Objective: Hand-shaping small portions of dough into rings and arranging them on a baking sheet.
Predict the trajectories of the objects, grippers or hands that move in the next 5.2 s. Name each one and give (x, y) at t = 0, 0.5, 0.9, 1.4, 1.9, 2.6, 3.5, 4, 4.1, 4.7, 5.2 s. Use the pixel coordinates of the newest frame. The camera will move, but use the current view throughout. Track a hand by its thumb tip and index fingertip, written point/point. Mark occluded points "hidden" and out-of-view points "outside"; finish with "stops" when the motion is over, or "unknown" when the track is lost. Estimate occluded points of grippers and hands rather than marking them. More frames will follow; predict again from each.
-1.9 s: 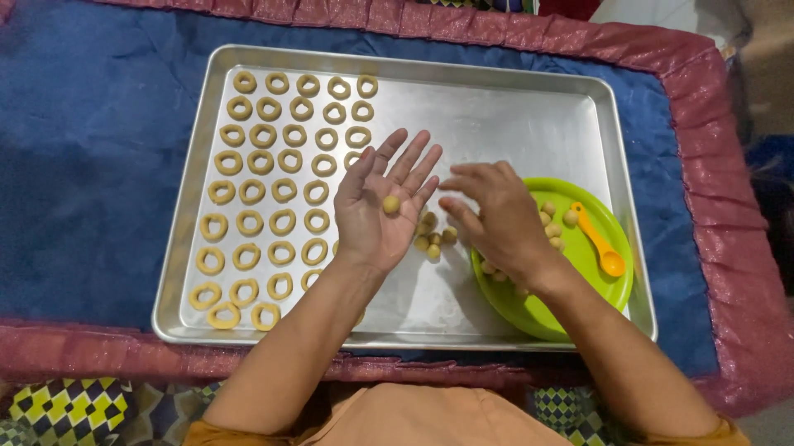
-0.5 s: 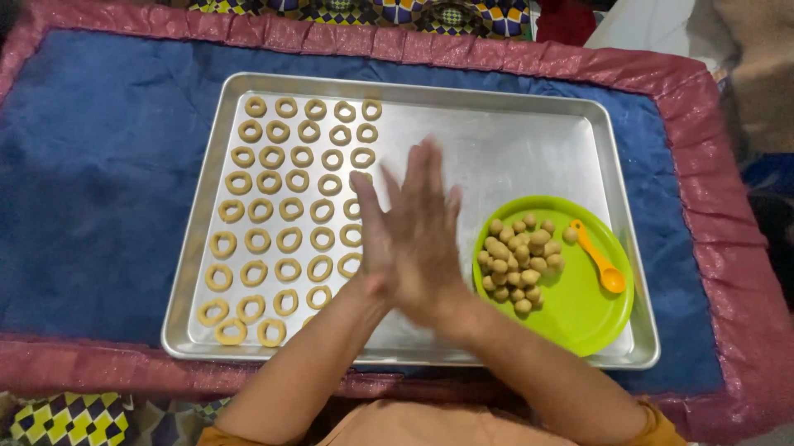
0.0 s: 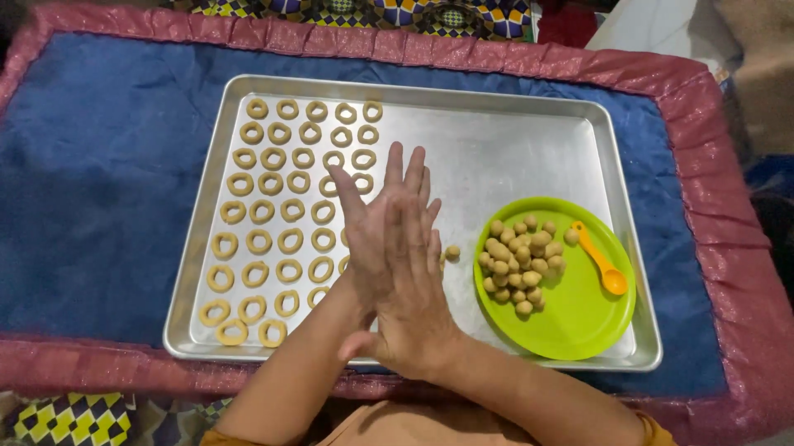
small piece of tan dough: hidden hidden hidden hidden hidden (407, 201) (426, 184) (428, 171) (431, 173) (424, 185) (416, 174)
left hand: (333, 174)/(409, 144) (359, 176)/(455, 155) (363, 177)/(451, 152) (351, 176)/(434, 152) (340, 176)/(413, 145) (357, 172)/(449, 161) (413, 179)/(434, 152) (410, 161)/(422, 137) (410, 160)/(416, 133) (421, 170)/(417, 155) (406, 171)/(415, 154)
right hand: (351, 322)/(375, 206) (397, 189)/(418, 111) (374, 207)/(406, 127) (376, 217)/(400, 140) (351, 250)/(371, 165) (395, 159)/(418, 103) (444, 182)/(453, 158) (448, 193)/(460, 177) (455, 187)/(465, 174) (437, 170)/(444, 156) (427, 169)/(427, 159)

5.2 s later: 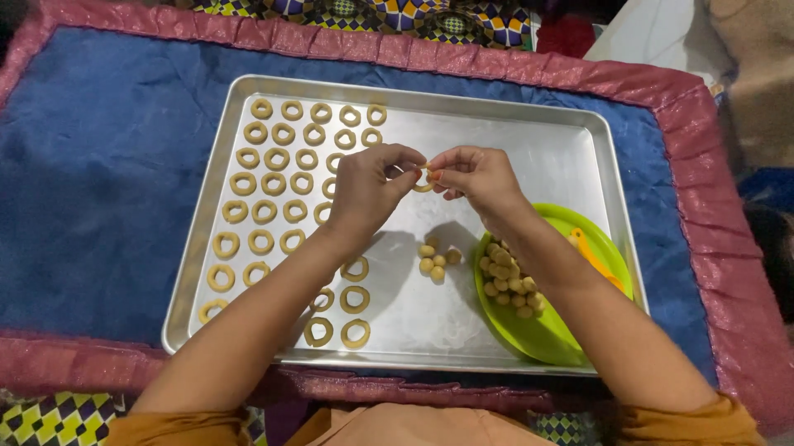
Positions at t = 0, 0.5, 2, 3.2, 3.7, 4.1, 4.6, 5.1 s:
small piece of tan dough: (422, 181) (415, 177) (410, 105) (415, 122) stops
left hand: (412, 177)/(422, 161) (403, 174)/(413, 158) (393, 109)/(393, 101) (365, 175)/(443, 158) (376, 186)/(436, 163) (408, 214)/(438, 166) (376, 192)/(462, 152) (362, 191)/(434, 166)
right hand: (432, 176)/(432, 167) (423, 169)/(422, 163) (422, 104)/(423, 102) (438, 206)/(431, 179) (373, 317)/(402, 199) (369, 335)/(379, 217) (418, 223)/(429, 142) (381, 300)/(393, 199)

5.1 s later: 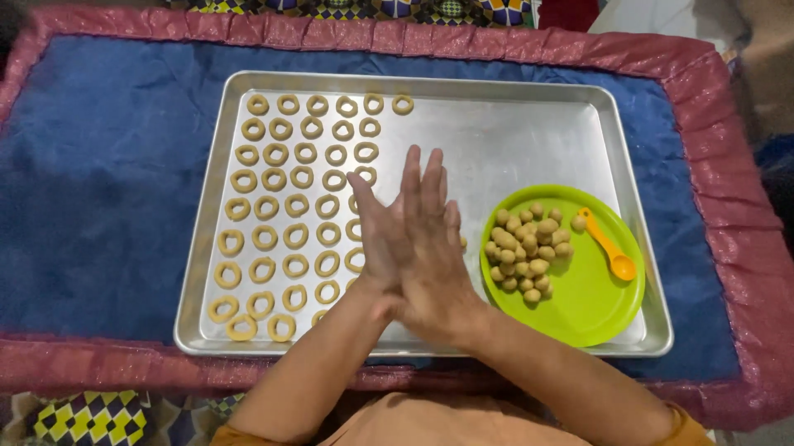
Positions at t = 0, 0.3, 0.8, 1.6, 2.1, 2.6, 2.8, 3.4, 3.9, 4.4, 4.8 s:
small piece of tan dough: hidden hidden hidden hidden hidden hidden (434, 214) (443, 195) (422, 196) stops
left hand: (351, 182)/(422, 152) (347, 183)/(430, 140) (360, 183)/(454, 165) (360, 183)/(461, 164) (348, 183)/(431, 154) (348, 182)/(415, 143) (353, 180)/(456, 161) (419, 185)/(451, 181) (430, 182)/(422, 164) (419, 184)/(418, 173) (419, 188)/(421, 174)
right hand: (374, 292)/(379, 189) (396, 240)/(410, 140) (397, 194)/(410, 114) (389, 183)/(416, 105) (372, 231)/(391, 146) (360, 226)/(379, 146) (405, 138)/(428, 88) (440, 178)/(445, 172) (434, 225)/(436, 209) (449, 193)/(445, 184) (434, 185)/(438, 174)

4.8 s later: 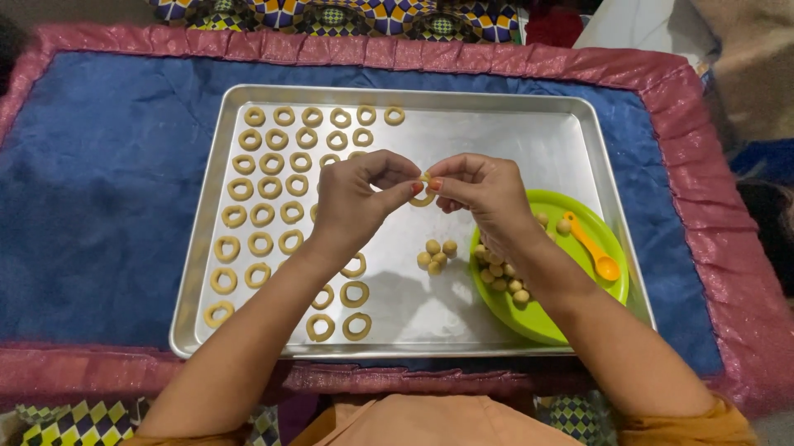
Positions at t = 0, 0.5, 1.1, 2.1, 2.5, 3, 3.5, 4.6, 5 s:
small piece of tan dough: (422, 193) (415, 164) (389, 128) (389, 136) stops
small piece of tan dough: (432, 247) (432, 247) (432, 247) (432, 247) (430, 254) (429, 260) (429, 267) hidden hidden
left hand: (414, 186)/(416, 173) (404, 160)/(407, 146) (370, 121)/(377, 112) (361, 99)/(373, 85) (358, 125)/(373, 111) (320, 160)/(372, 145) (333, 168)/(381, 156) (343, 187)/(428, 147) (344, 189)/(434, 157)
right hand: (429, 185)/(432, 174) (418, 148)/(421, 146) (392, 117)/(396, 120) (437, 155)/(429, 164) (435, 255)/(435, 254) (421, 277)/(419, 264) (425, 279)/(429, 263) (385, 209)/(398, 124) (386, 194)/(405, 122)

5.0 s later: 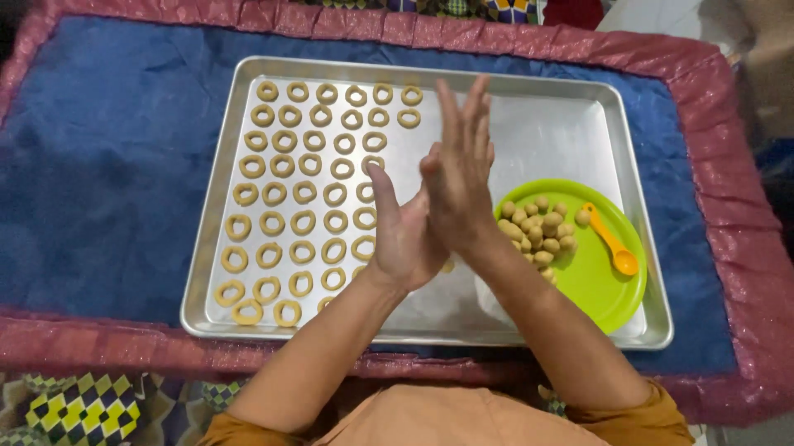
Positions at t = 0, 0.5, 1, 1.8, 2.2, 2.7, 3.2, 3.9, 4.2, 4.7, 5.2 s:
small piece of tan dough: hidden hidden hidden hidden hidden hidden (415, 211) (430, 208) (423, 193) (448, 182) (434, 155)
left hand: (367, 164)/(459, 135) (363, 166)/(441, 140) (352, 166)/(425, 139) (364, 161)/(433, 136) (361, 159)/(426, 132) (362, 163)/(432, 138) (367, 165)/(456, 157) (362, 167)/(458, 148) (372, 159)/(471, 164) (448, 167)/(458, 175) (429, 132)/(436, 131)
right hand: (413, 170)/(433, 96) (409, 207)/(426, 115) (363, 265)/(378, 159) (366, 252)/(382, 154) (359, 247)/(383, 146) (353, 259)/(374, 157) (394, 161)/(414, 99) (430, 167)/(421, 117) (414, 205)/(410, 190) (464, 164)/(471, 155) (432, 187)/(435, 177)

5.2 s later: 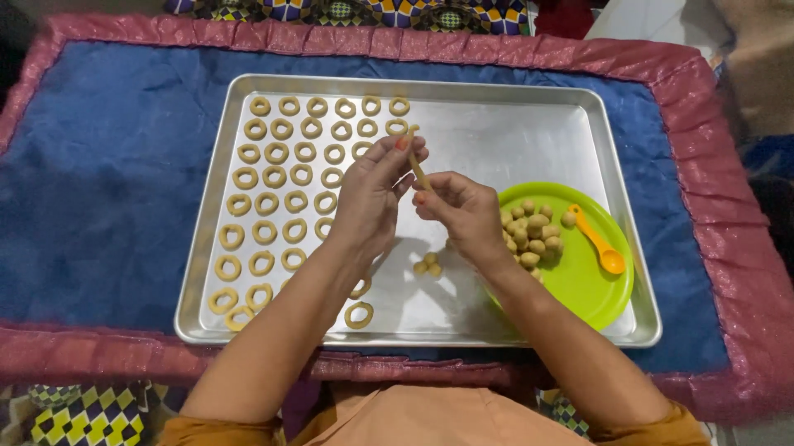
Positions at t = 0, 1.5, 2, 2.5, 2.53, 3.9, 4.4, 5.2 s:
small piece of tan dough: (416, 164) (397, 155) (392, 139) (390, 135) (390, 135) (387, 138) (392, 144) (395, 150)
left hand: (409, 142)/(417, 140) (386, 151)/(393, 140) (383, 134)/(383, 131) (380, 126)/(380, 131) (380, 125)/(380, 131) (369, 139)/(379, 134) (376, 116)/(378, 96) (384, 139)/(369, 131)
right hand: (417, 194)/(419, 185) (405, 148)/(409, 140) (401, 139)/(399, 134) (397, 133)/(396, 127) (397, 134)/(397, 127) (402, 129)/(401, 130) (449, 242)/(447, 240) (402, 143)/(422, 143)

